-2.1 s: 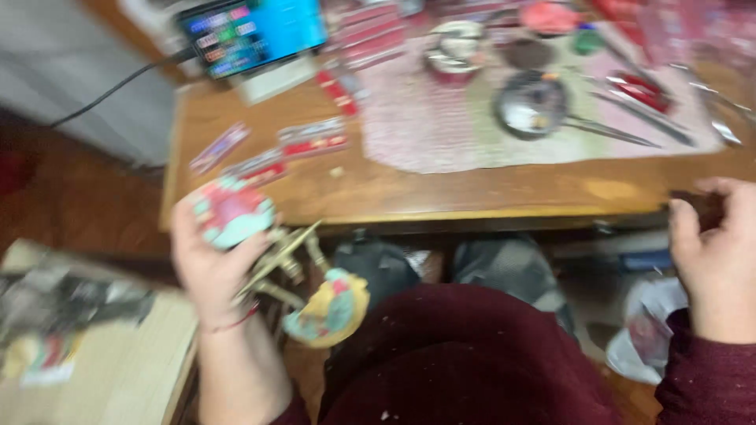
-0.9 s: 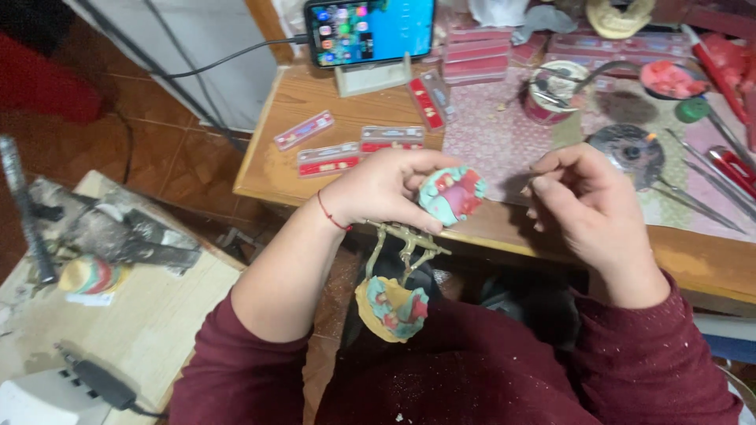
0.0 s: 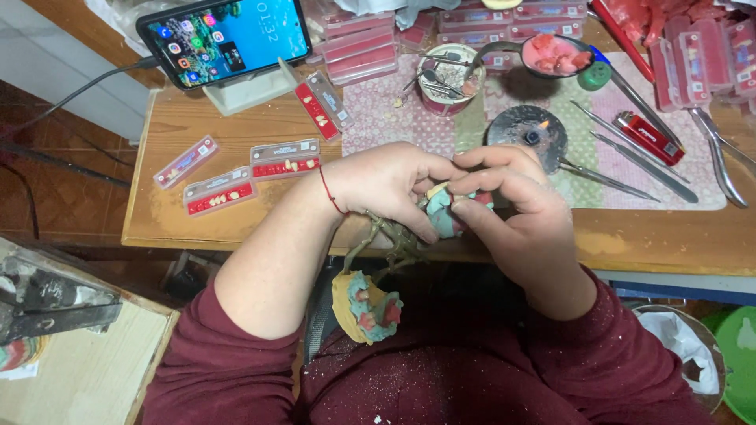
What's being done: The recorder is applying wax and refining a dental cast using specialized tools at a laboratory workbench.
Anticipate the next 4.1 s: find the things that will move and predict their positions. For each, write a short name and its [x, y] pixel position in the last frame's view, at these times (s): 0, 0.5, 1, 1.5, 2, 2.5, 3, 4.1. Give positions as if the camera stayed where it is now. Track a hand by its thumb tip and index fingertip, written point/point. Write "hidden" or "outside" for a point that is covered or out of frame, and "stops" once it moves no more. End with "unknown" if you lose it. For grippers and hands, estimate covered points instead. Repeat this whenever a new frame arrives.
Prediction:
dental casts on brass articulator: [402, 250] [404, 253] [404, 253] [410, 254] [408, 255] [411, 252] [416, 187] [465, 236]
left hand: [433, 241]/[471, 203] [431, 240]/[469, 202] [431, 241]/[465, 204] [435, 242]/[466, 204] [435, 244]/[464, 205] [438, 239]/[485, 174] [420, 155]/[414, 62] [443, 205]/[503, 194]
right hand: [458, 204]/[459, 189] [454, 204]/[457, 188] [450, 210]/[452, 184] [453, 208]/[462, 192] [454, 210]/[459, 196] [455, 210]/[462, 174] [435, 246]/[497, 135] [453, 296]/[469, 171]

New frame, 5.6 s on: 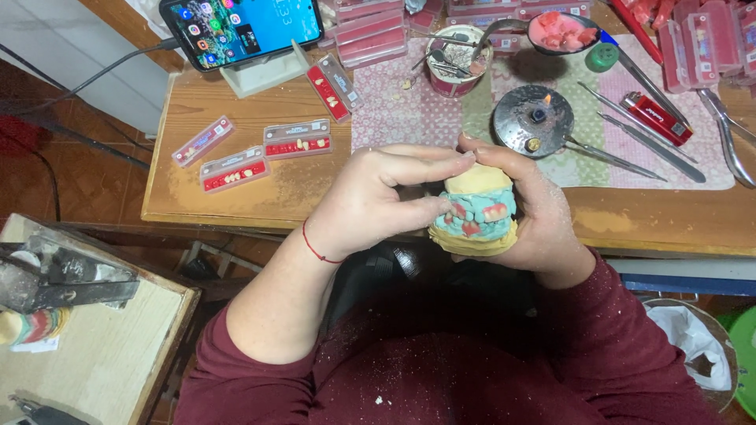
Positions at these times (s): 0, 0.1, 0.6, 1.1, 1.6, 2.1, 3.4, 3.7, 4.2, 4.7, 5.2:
dental casts on brass articulator: [475, 211] [475, 212] [476, 212] [477, 205] [468, 156] [405, 177] [449, 121] [449, 122] [449, 125] stops
metal wax spatula: [614, 159] [614, 159] [614, 159] [614, 159] [614, 159] [614, 159] [615, 141] [629, 136] [651, 86] [651, 83] [614, 125]
left hand: [445, 210]/[468, 162] [444, 210]/[469, 162] [439, 208]/[469, 164] [429, 225]/[494, 150] [452, 207]/[424, 133] [441, 222]/[367, 135] [480, 164]/[421, 70] [476, 162]/[422, 69] [476, 166]/[429, 69] [476, 166]/[431, 70] [478, 170]/[435, 76]
right hand: [450, 254]/[476, 153] [449, 251]/[477, 154] [449, 245]/[481, 154] [475, 267]/[494, 140] [461, 220]/[496, 122] [455, 268]/[480, 163] [644, 116]/[620, 107] [667, 106]/[633, 98] [683, 58]/[667, 52] [702, 50]/[668, 51] [672, 101]/[636, 103]

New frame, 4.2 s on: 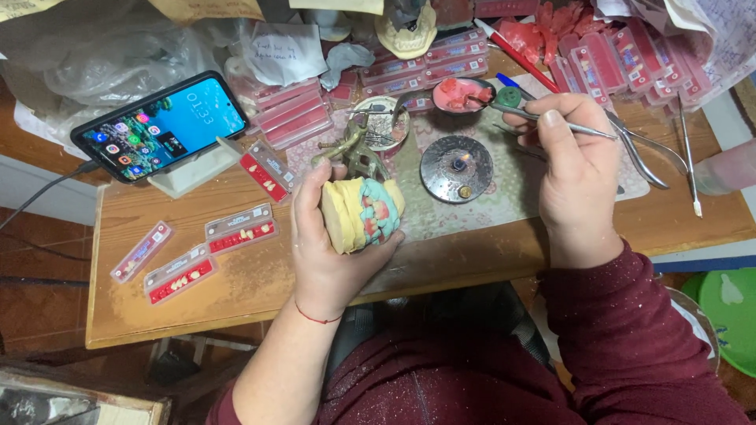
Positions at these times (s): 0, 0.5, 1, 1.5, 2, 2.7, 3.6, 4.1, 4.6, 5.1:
metal wax spatula: [547, 119] [547, 115] [530, 152] [530, 152] [506, 187] [502, 193] [513, 216] [510, 233] [505, 255] [553, 164]
left hand: [398, 233]/[322, 165] [399, 232]/[324, 165] [402, 234]/[331, 168] [410, 242]/[341, 172] [412, 251]/[341, 174] [410, 257]/[336, 175] [411, 255]/[336, 174] [411, 257]/[338, 174] [409, 255]/[333, 173] [403, 254]/[328, 172]
right hand: [549, 112]/[536, 108] [563, 101]/[539, 104] [560, 138]/[532, 143] [555, 140]/[528, 145] [535, 173]/[501, 186] [505, 200]/[478, 202] [488, 239]/[472, 233] [472, 249]/[460, 240] [448, 281]/[441, 253] [541, 171]/[517, 177]

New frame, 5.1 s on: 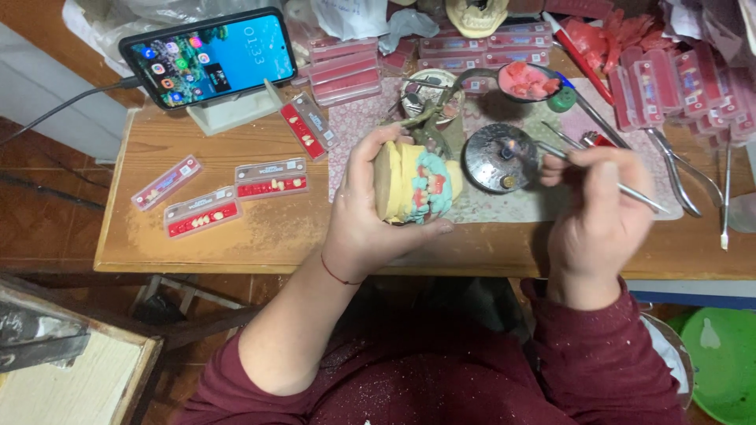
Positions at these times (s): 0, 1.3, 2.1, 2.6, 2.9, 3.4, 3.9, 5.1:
metal wax spatula: [593, 174] [588, 167] [588, 169] [587, 171] [587, 171] [586, 171] [588, 172] [528, 211]
left hand: [447, 229]/[391, 128] [447, 227]/[408, 132] stops
right hand: [612, 168]/[580, 172] [616, 154]/[578, 162] [615, 157]/[573, 155] [614, 154]/[574, 160] [613, 154]/[573, 160] [611, 158]/[573, 160] [611, 159]/[566, 153] [541, 205]/[513, 211]

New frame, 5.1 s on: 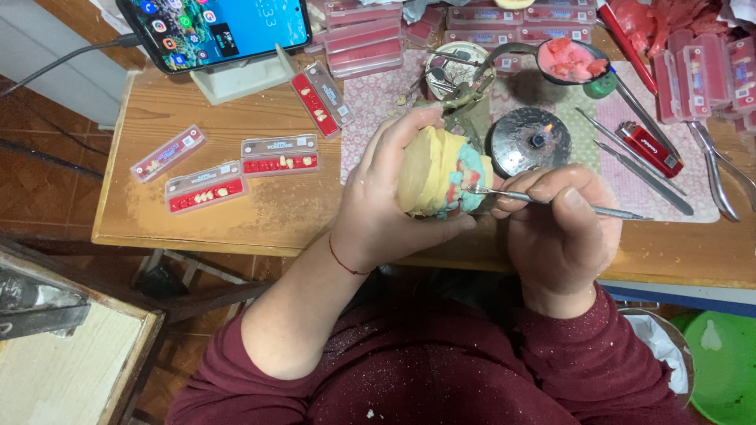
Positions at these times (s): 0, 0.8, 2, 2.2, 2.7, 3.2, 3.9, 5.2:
metal wax spatula: [558, 204] [555, 204] [564, 216] [556, 228] [559, 230] [566, 225] [571, 222] [670, 103]
right hand: [572, 198]/[539, 203] [571, 202]/[539, 203] [569, 214]/[538, 213] [557, 219]/[529, 219] [553, 217]/[529, 219] [555, 214]/[533, 221] [563, 213]/[535, 214] [671, 89]/[643, 83]

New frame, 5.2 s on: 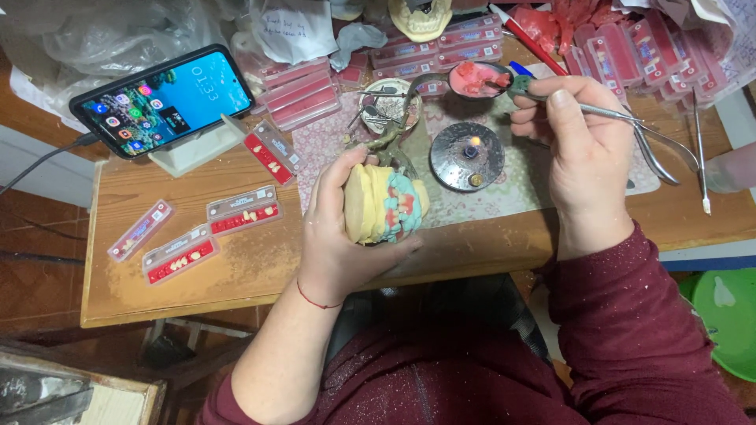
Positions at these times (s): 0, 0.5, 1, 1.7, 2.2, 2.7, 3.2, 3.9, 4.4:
metal wax spatula: [565, 102] [564, 102] [561, 97] [559, 107] [540, 145] [503, 197] [497, 205] [498, 214] [502, 224]
right hand: [560, 89]/[539, 87] [562, 87]/[539, 86] [575, 79]/[538, 84] [580, 91]/[542, 97] [561, 132]/[529, 136] [525, 184]/[489, 193] [520, 204]/[486, 204] [504, 214]/[476, 213] [500, 220]/[472, 220]

